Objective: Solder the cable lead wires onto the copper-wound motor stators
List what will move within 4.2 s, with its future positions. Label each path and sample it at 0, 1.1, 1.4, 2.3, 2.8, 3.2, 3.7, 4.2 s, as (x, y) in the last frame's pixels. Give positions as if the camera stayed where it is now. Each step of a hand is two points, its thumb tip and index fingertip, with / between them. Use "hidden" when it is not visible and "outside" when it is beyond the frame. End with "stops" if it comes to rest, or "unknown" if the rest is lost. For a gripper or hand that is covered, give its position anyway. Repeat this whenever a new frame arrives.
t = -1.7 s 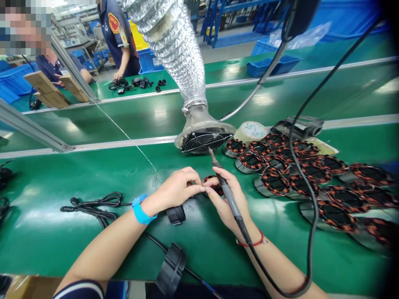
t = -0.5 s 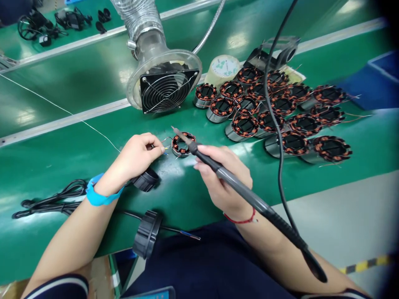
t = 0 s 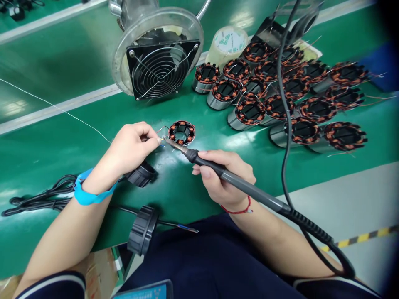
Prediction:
grey soldering iron: (240, 184) (244, 185) (243, 185) (217, 163) (191, 158) (186, 158) (194, 153) (198, 151)
copper-wound motor stator: (181, 135) (181, 135) (181, 135) (177, 133) (172, 138) (171, 139) (175, 137) (177, 137)
black cable with round cap: (142, 174) (142, 175) (142, 175) (141, 175) (142, 179) (142, 180) (142, 187) (141, 191)
left hand: (158, 140)/(156, 146) (158, 139)/(156, 146) (157, 140)/(156, 146) (156, 140)/(156, 145) (156, 143)/(153, 147) (157, 143)/(157, 148) (159, 142)/(168, 144) (163, 149)/(168, 145)
right hand: (199, 167)/(197, 157) (198, 163)/(196, 154) (197, 165)/(197, 154) (186, 144)/(178, 119) (170, 149)/(168, 128) (164, 150)/(163, 128) (168, 144)/(170, 121) (169, 144)/(173, 120)

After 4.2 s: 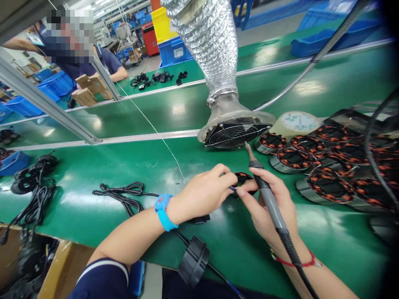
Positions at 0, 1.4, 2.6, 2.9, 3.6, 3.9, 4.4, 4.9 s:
grey soldering iron: (271, 205) (329, 252) (341, 267) (348, 271) (341, 268) (336, 265) (285, 215) (267, 206)
black cable with round cap: (199, 218) (207, 212) (206, 210) stops
left hand: (232, 189)/(234, 188) (224, 185)/(224, 191) (225, 184)/(224, 190) (224, 184)/(225, 190) (223, 183)/(225, 189) (224, 183)/(225, 189) (224, 182)/(225, 187) (222, 182)/(220, 178)
right hand: (238, 187)/(246, 169) (277, 217)/(281, 204) (277, 227)/(282, 216) (275, 229)/(278, 215) (277, 231)/(284, 215) (277, 231)/(284, 214) (252, 195)/(248, 174) (245, 192)/(246, 176)

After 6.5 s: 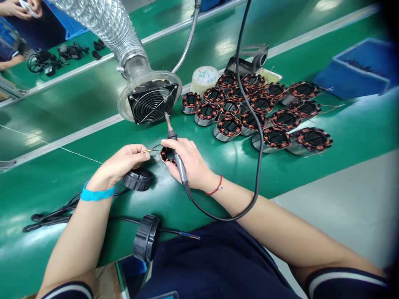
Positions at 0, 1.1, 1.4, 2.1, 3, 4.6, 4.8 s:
grey soldering iron: (180, 166) (190, 165) (187, 172) (190, 166) (221, 149) (182, 170) (187, 166)
copper-wound motor stator: (168, 154) (143, 147) (136, 143) (121, 134) stops
copper-wound motor stator: (228, 127) (228, 127) (228, 127) (228, 127) (219, 124) (170, 160) (174, 156)
black cable with round cap: (138, 179) (130, 165) (124, 162) (112, 154) stops
left hand: (155, 156)/(147, 159) (120, 136)/(125, 144) (106, 132)/(111, 130) (168, 162)/(170, 159) (164, 157)/(162, 158) (162, 150)/(162, 167) (163, 151)/(160, 164)
right hand: (169, 162)/(161, 144) (173, 155)/(169, 141) (169, 163)/(165, 151) (174, 159)/(170, 148) (218, 137)/(210, 133) (166, 172)/(164, 148) (172, 169)/(168, 148)

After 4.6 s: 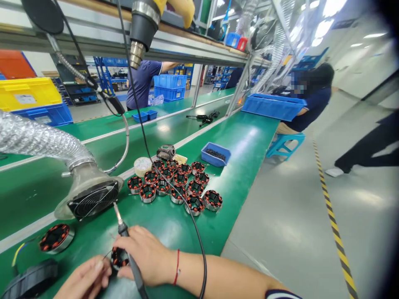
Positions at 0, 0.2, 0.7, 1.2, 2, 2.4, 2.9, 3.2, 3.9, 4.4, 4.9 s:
grey soldering iron: (134, 267) (137, 262) (136, 272) (135, 280) (148, 248) (147, 253) (139, 271) (139, 270) (141, 273) (142, 263) (160, 246)
copper-wound motor stator: (120, 257) (123, 252) (119, 265) (116, 272) (129, 244) (127, 248) (121, 249) stops
left hand: (107, 251)/(110, 273) (107, 253)/(107, 269) (99, 240)/(101, 245) (104, 257)/(103, 271) outside outside (109, 298)/outside (113, 282)/(114, 284) (121, 279)/(123, 279) (112, 262)/(111, 273) (113, 249)/(111, 259)
right hand: (114, 281)/(113, 243) (121, 273)/(115, 244) (121, 282)/(109, 257) (118, 293)/(106, 264) (138, 250)/(126, 227) (135, 251)/(125, 233) (122, 271)/(114, 248) (122, 269)/(114, 251) (125, 268)/(116, 252) (125, 261)/(119, 240) (139, 244)/(135, 234)

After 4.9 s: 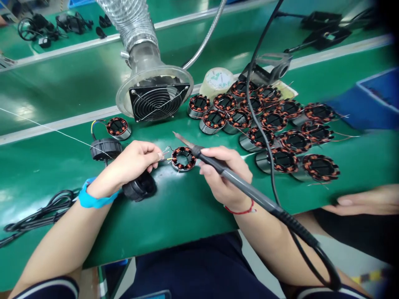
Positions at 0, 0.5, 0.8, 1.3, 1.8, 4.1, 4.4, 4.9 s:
grey soldering iron: (237, 181) (240, 179) (238, 181) (239, 180) (237, 180) hidden (194, 168) (207, 174)
black cable with round cap: (139, 185) (139, 184) (139, 184) (139, 183) (139, 183) (132, 201) (138, 191) (137, 189)
right hand: (201, 166)/(200, 154) (201, 168)/(201, 159) (200, 173)/(197, 163) stops

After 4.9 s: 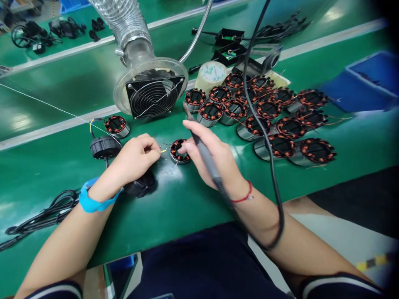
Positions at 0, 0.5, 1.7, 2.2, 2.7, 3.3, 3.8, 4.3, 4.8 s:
grey soldering iron: (208, 162) (238, 188) (238, 191) (204, 165) (189, 167) (183, 171) (183, 167) (197, 164) (182, 160)
copper-wound motor stator: (181, 151) (183, 151) (183, 151) (180, 153) (178, 152) (171, 152) (175, 151) (179, 151) (175, 151)
black cable with round cap: (140, 184) (143, 182) (143, 181) (143, 182) (141, 182) (142, 187) (144, 191) (142, 189) (143, 187)
right hand: (184, 148)/(179, 128) (200, 174)/(201, 165) (201, 176)/(202, 166) (181, 149)/(173, 131) (174, 156)/(170, 138) (172, 155)/(164, 136) (172, 157)/(166, 131) (181, 158)/(172, 135) (175, 150)/(165, 132)

